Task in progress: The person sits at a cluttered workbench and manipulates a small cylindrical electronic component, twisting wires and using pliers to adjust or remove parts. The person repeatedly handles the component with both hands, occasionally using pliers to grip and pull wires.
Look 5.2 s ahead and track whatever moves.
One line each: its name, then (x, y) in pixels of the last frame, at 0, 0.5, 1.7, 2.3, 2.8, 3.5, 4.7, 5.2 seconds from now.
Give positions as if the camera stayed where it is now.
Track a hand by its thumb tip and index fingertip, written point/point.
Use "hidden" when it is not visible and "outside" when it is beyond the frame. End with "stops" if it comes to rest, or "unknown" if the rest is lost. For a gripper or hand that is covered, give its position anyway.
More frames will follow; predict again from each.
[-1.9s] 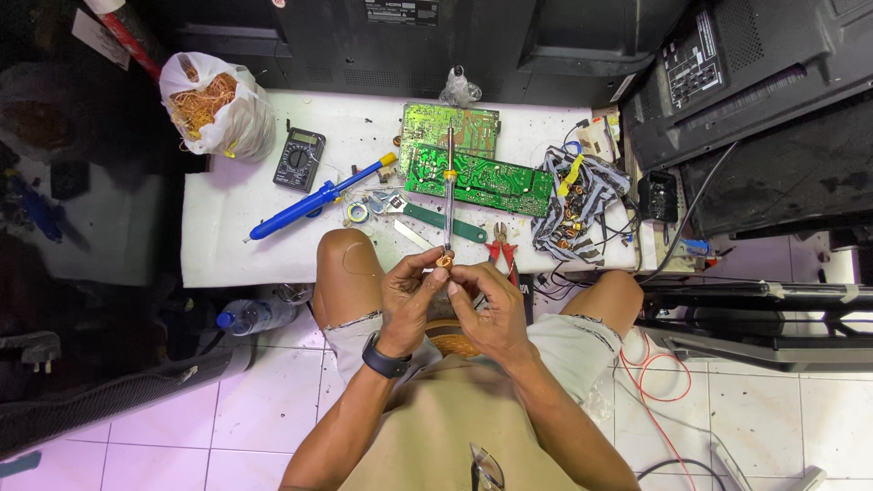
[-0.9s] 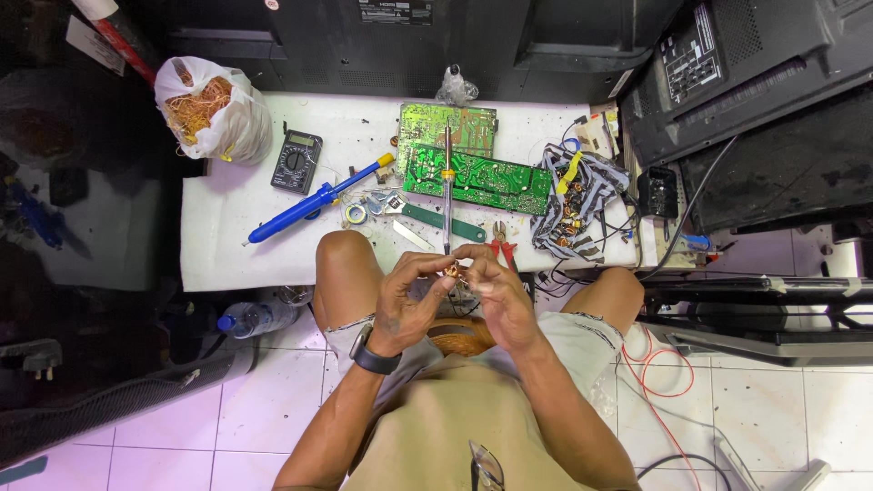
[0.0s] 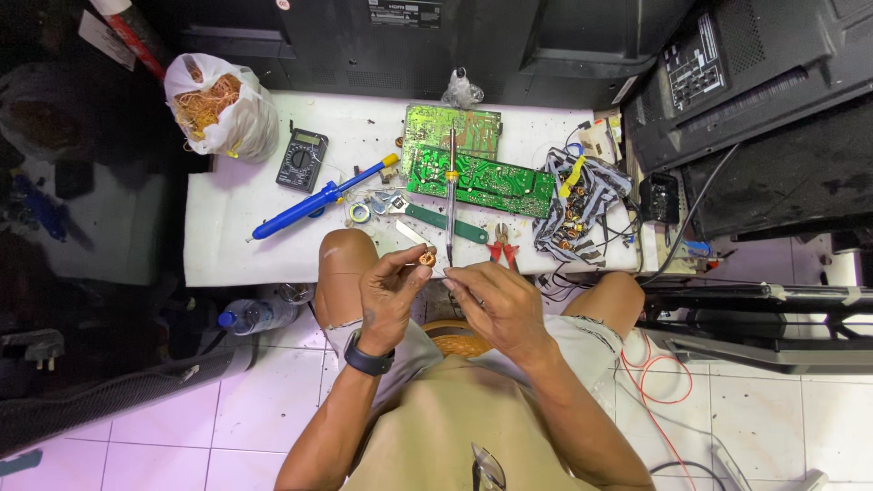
small copper wire coil: (427, 259) (444, 262) (423, 251) (364, 238) (373, 252) (398, 252) (432, 258) (421, 259)
left hand: (428, 269)/(422, 247) (444, 274)/(438, 252) (427, 261)/(425, 240) (362, 246)/(354, 227) (376, 262)/(369, 244) (403, 260)/(393, 240) (433, 266)/(428, 246) (424, 267)/(420, 247)
right hand: (450, 281)/(444, 274) (449, 272)/(445, 276) (486, 268)/(476, 273) (368, 285)/(369, 252) (343, 262)/(341, 250) (412, 273)/(406, 255) (436, 270)/(438, 250) (460, 291)/(467, 293)

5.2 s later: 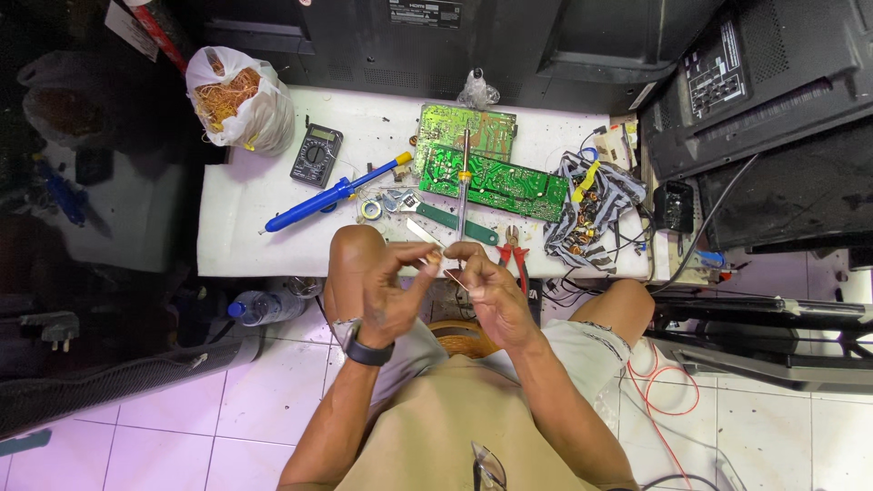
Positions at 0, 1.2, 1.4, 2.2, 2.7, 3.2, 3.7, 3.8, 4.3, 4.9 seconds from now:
small copper wire coil: (432, 256) (441, 257) (446, 257) (445, 256) (441, 257) (444, 258) (435, 249) (438, 250) (439, 252) (401, 240)
left hand: (435, 264)/(432, 244) (446, 268)/(438, 244) (450, 269)/(441, 246) (450, 268)/(440, 246) (445, 265)/(438, 245) (446, 267)/(442, 245) (437, 258)/(432, 237) (442, 258)/(435, 237) (441, 258)/(438, 239) (404, 248)/(400, 227)
right hand: (470, 290)/(476, 292) (450, 272)/(446, 272) (453, 268)/(451, 264) (453, 270)/(455, 255) (459, 262)/(454, 270) (481, 287)/(488, 298) (565, 304)/(542, 317) (578, 292)/(538, 300) (511, 300)/(489, 285) (652, 276)/(597, 312)

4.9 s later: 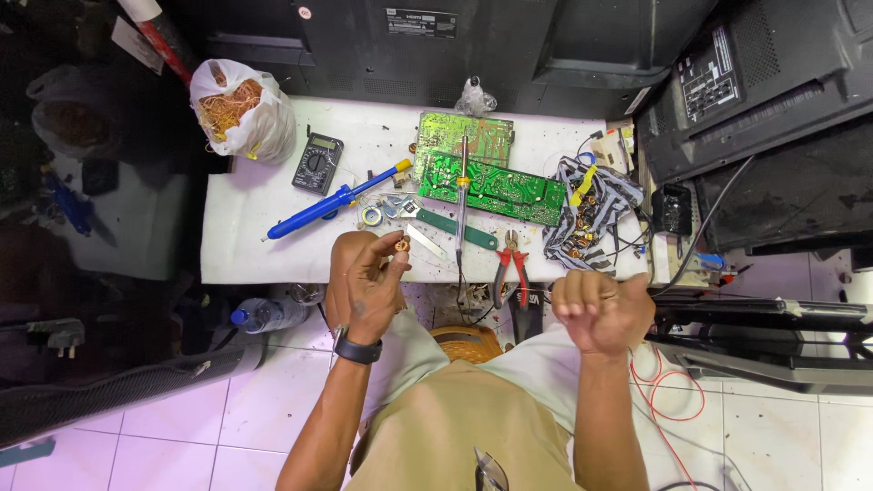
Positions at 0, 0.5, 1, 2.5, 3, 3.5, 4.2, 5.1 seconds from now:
small copper wire coil: (401, 245) (431, 251) (440, 259) (447, 257) (448, 262) (453, 264) (455, 271) (463, 278)
left hand: (404, 253)/(400, 232) (437, 260)/(429, 238) (446, 268)/(438, 245) (436, 261)/(442, 250) (445, 271)/(443, 256) (451, 273)/(446, 255) (458, 280)/(447, 264) (452, 279)/(448, 279)
right hand: (649, 277)/(596, 313) (439, 338)/(433, 326) (451, 278)/(449, 278) (457, 271)/(459, 269) (460, 269)/(460, 274) (464, 274)/(462, 280) (472, 275)/(468, 262) (466, 283)/(466, 263)

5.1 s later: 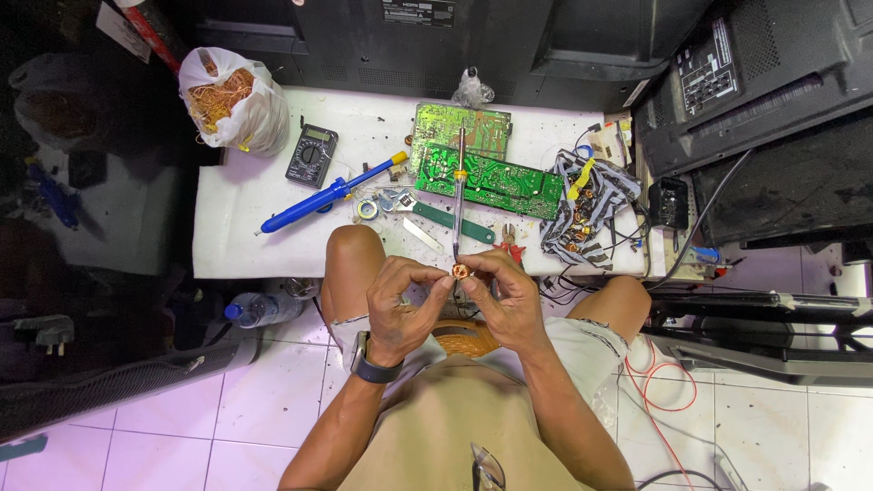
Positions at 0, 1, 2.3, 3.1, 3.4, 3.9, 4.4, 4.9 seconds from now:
small copper wire coil: (460, 271) (462, 274) (456, 281) (455, 278) (452, 281) (447, 271) (450, 273) (422, 262)
left hand: (449, 273)/(445, 273) (447, 284)/(443, 283) (442, 286)/(446, 271) (442, 285)/(450, 260) (457, 299)/(457, 261) (449, 277)/(452, 260) (458, 281)/(455, 264) (432, 270)/(424, 252)
right hand: (463, 276)/(463, 257) (459, 285)/(469, 264) (453, 294)/(463, 273) (455, 292)/(469, 281) (456, 295)/(462, 287) (463, 285)/(466, 297) (490, 339)/(492, 320) (453, 349)/(470, 352)

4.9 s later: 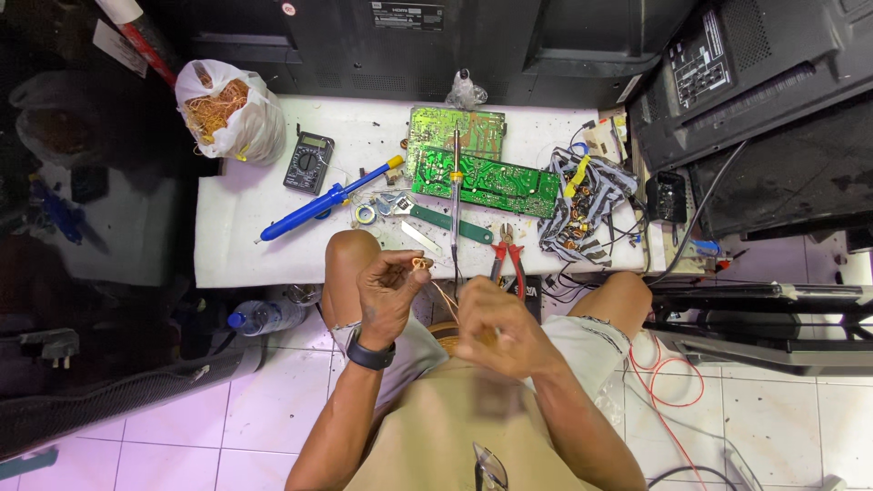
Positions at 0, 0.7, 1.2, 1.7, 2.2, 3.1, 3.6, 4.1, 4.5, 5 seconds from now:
small copper wire coil: (419, 263) (375, 240) (416, 248) (422, 260) (436, 269) (441, 270) (426, 272) (415, 285) (413, 288) (399, 287)
left hand: (429, 271)/(420, 253) (370, 245)/(373, 235) (404, 253)/(410, 235) (424, 267)/(419, 247) (439, 278)/(429, 253) (448, 281)/(436, 262) (428, 280)/(426, 258) (412, 293)/(413, 274) (408, 291)/(411, 276) (390, 298)/(387, 277)
right hand: (448, 349)/(466, 351) (541, 398)/(512, 387) (442, 304)/(441, 279) (431, 279)/(431, 264) (446, 271)/(444, 266) (453, 280)/(461, 260) (464, 259)/(442, 266) (424, 287)/(427, 279) (422, 290)/(426, 292) (412, 297)/(420, 297)

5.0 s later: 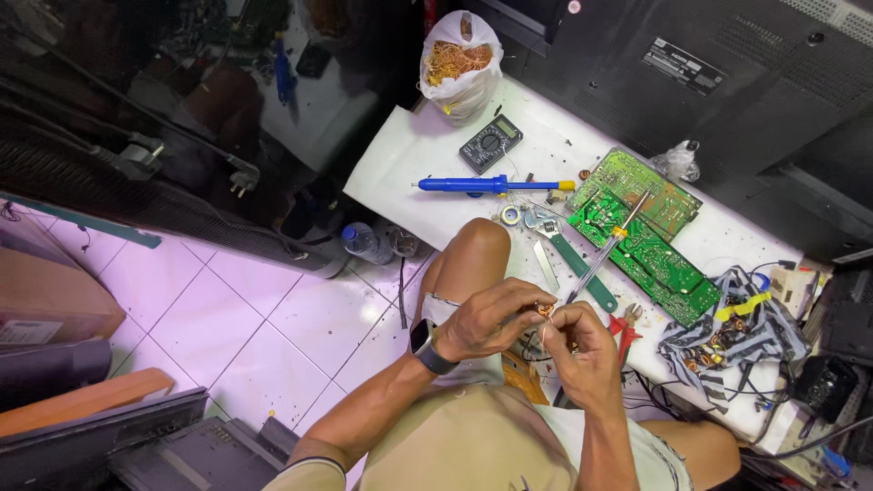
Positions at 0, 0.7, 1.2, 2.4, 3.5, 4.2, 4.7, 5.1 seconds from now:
small copper wire coil: (546, 311) (533, 271) (537, 275) (530, 295) (542, 295) (544, 297) (543, 278) (554, 243)
red-handled cutting pliers: (622, 329) (622, 329) (622, 329) (633, 346) (554, 332) (555, 334) (552, 318) (564, 274)
left hand: (538, 317)/(549, 298) (540, 274)/(539, 262) (533, 278)/(539, 267) (534, 304)/(528, 286) (544, 304)/(538, 286) (547, 305)/(544, 285) (548, 284)/(546, 268) (550, 247)/(547, 236)
right hand: (546, 326)/(551, 330) (603, 408)/(603, 411) (604, 389)/(585, 364) (635, 352)/(636, 347) (535, 362)/(535, 351) (539, 358)/(537, 344) (526, 333)/(526, 348) (554, 286)/(561, 292)

